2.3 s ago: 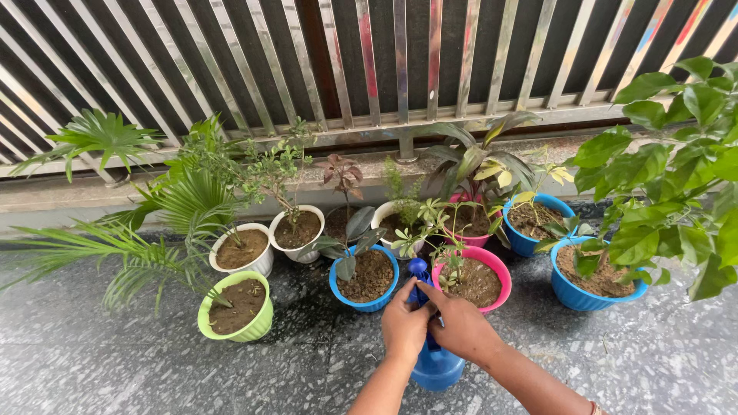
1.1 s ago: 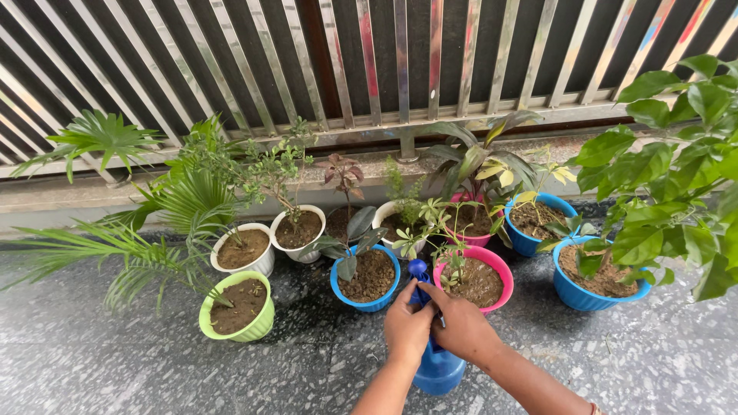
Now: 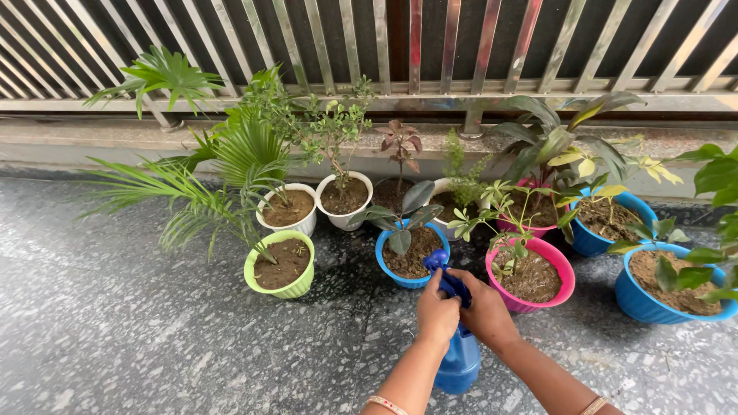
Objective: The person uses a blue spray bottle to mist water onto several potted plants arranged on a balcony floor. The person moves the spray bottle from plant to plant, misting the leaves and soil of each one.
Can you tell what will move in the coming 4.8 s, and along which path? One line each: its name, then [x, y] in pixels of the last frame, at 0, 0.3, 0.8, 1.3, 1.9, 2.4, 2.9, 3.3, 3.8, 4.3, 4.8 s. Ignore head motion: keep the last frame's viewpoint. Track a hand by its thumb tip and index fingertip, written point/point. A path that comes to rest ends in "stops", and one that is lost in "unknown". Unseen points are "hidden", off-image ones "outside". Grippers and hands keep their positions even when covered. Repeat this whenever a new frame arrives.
blue spray bottle: [457, 344] [455, 344] [458, 344] [463, 335] [512, 346] [548, 363] [547, 367] [551, 374] [542, 377] stops
left hand: [457, 301]/[439, 270] [457, 299]/[436, 271] [460, 290]/[437, 271] [465, 281]/[439, 262] [519, 294]/[498, 263] [563, 310]/[537, 291] [557, 352]/[550, 310] [557, 363]/[549, 316] [557, 374]/[543, 324] stops
right hand: [456, 304]/[452, 271] [454, 305]/[451, 279] [457, 296]/[455, 276] [459, 281]/[454, 266] [506, 282]/[519, 260] [543, 292]/[558, 270] [545, 288]/[557, 282] [540, 292]/[554, 287] [538, 300]/[550, 295] [536, 302]/[549, 297] [539, 307]/[553, 294]

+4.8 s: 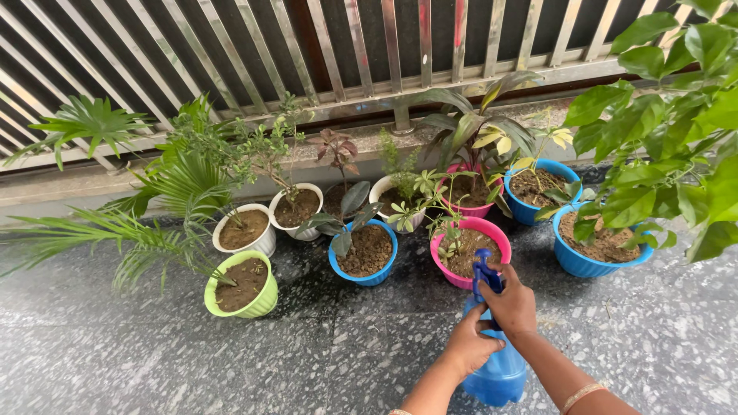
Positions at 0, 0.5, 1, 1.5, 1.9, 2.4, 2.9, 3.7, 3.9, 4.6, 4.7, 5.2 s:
blue spray bottle: [492, 348] [487, 339] [477, 326] [477, 331] [472, 329] [475, 330] [476, 327] [479, 327] [477, 327] [466, 319] [466, 319] [475, 321]
left hand: [503, 345]/[489, 302] [503, 347]/[485, 300] [506, 352]/[483, 295] [497, 330]/[483, 289] [499, 333]/[483, 290] [499, 334]/[481, 289] [507, 341]/[481, 288] [509, 337]/[481, 286] [509, 338]/[483, 287] stops
right hand: [482, 285]/[494, 271] [480, 286]/[496, 268] [480, 279]/[496, 272] stops

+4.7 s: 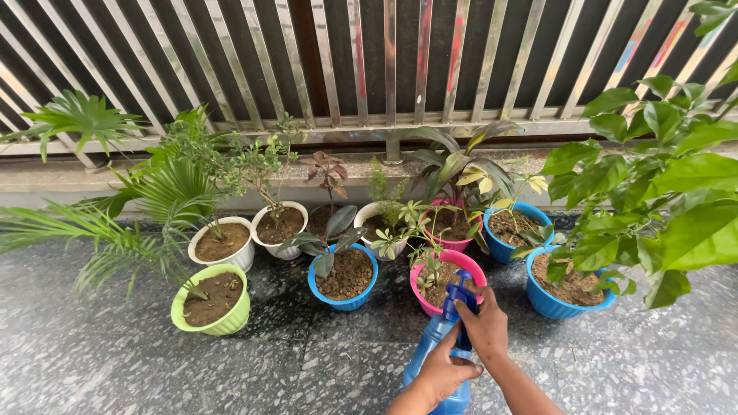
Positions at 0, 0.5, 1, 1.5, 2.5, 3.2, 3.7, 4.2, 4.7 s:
blue spray bottle: [441, 350] [449, 353] [450, 355] [451, 357] [457, 357] [453, 357] [456, 353] stops

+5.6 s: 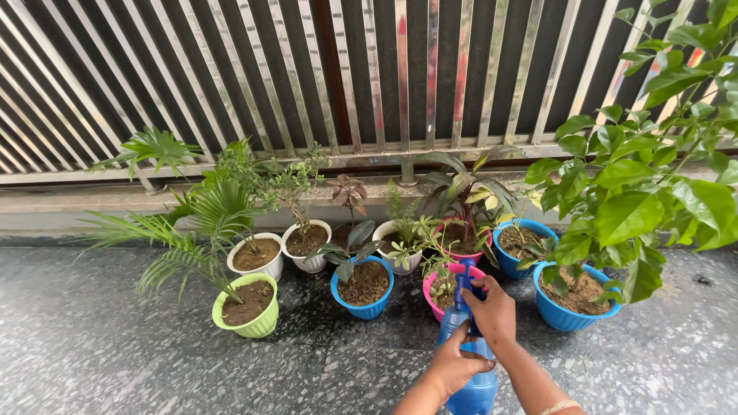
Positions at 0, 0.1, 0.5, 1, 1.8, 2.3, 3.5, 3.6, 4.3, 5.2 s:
blue spray bottle: [467, 347] [465, 347] [435, 354] [414, 344] [445, 375] [448, 356] [405, 313] [407, 310] [412, 295] [461, 291]
left hand: [492, 365]/[471, 319] [489, 363]/[471, 319] [451, 352]/[440, 320] [414, 331]/[412, 321] [467, 335]/[453, 310] [468, 317]/[462, 300] [411, 298]/[400, 288] [412, 293]/[402, 283] [429, 276]/[420, 259] [483, 285]/[475, 265]
right hand: [463, 292]/[476, 284] [462, 290]/[474, 284] [426, 299]/[436, 279] [400, 313]/[404, 294] [436, 313]/[443, 280] [443, 296]/[451, 268] [390, 280]/[396, 269] [390, 275]/[398, 268] [411, 253]/[417, 236] [456, 254]/[461, 238]

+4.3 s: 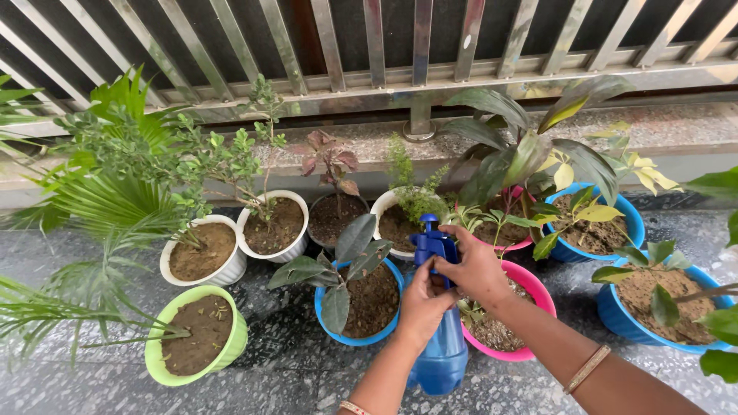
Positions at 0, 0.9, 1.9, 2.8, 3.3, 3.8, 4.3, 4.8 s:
blue spray bottle: [439, 325] [542, 358] [606, 318] [605, 320] [603, 313] stops
left hand: [461, 289]/[444, 257] [581, 349]/[557, 299] [646, 360]/[624, 290] [666, 362]/[627, 288] [652, 354]/[621, 285] [650, 346]/[625, 285] [651, 347]/[620, 286] [645, 350]/[638, 294]
right hand: [436, 261]/[441, 228] [531, 290]/[537, 256] [625, 261]/[638, 250] [621, 258]/[635, 258] [593, 258]/[601, 233] [588, 255]/[597, 245] [593, 258]/[600, 243] [620, 254]/[637, 245]

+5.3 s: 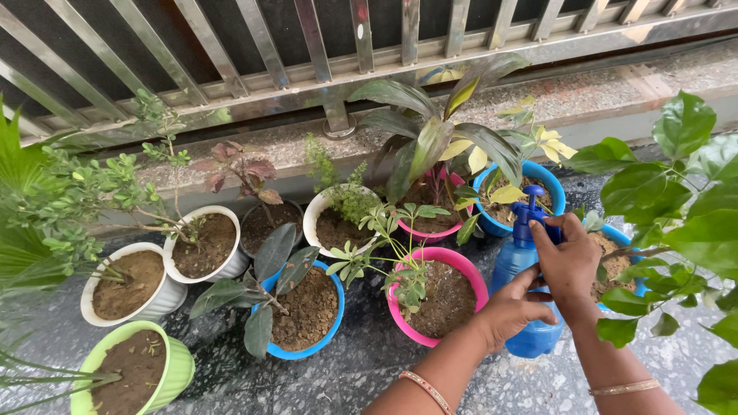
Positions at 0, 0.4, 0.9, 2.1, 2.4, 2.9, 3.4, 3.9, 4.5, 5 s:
blue spray bottle: [526, 282] [527, 285] [529, 344] [551, 353] [540, 347] [525, 343] [526, 349] [536, 323] [516, 320] [463, 400]
left hand: [554, 315]/[552, 263] [542, 317]/[541, 262] [556, 316]/[557, 303] [573, 326]/[566, 309] [570, 287]/[568, 318] [570, 296]/[566, 323] [564, 289]/[565, 310] [498, 248]/[520, 261] [470, 245]/[491, 249] [439, 311]/[452, 312]
right hand: [533, 226]/[548, 221] [529, 236]/[547, 226] [531, 278]/[551, 251] [577, 310]/[591, 288] [592, 304]/[578, 293] [600, 309]/[590, 286] [594, 305]/[585, 302] [541, 266]/[519, 266] [504, 256]/[492, 256] [455, 314]/[448, 325]

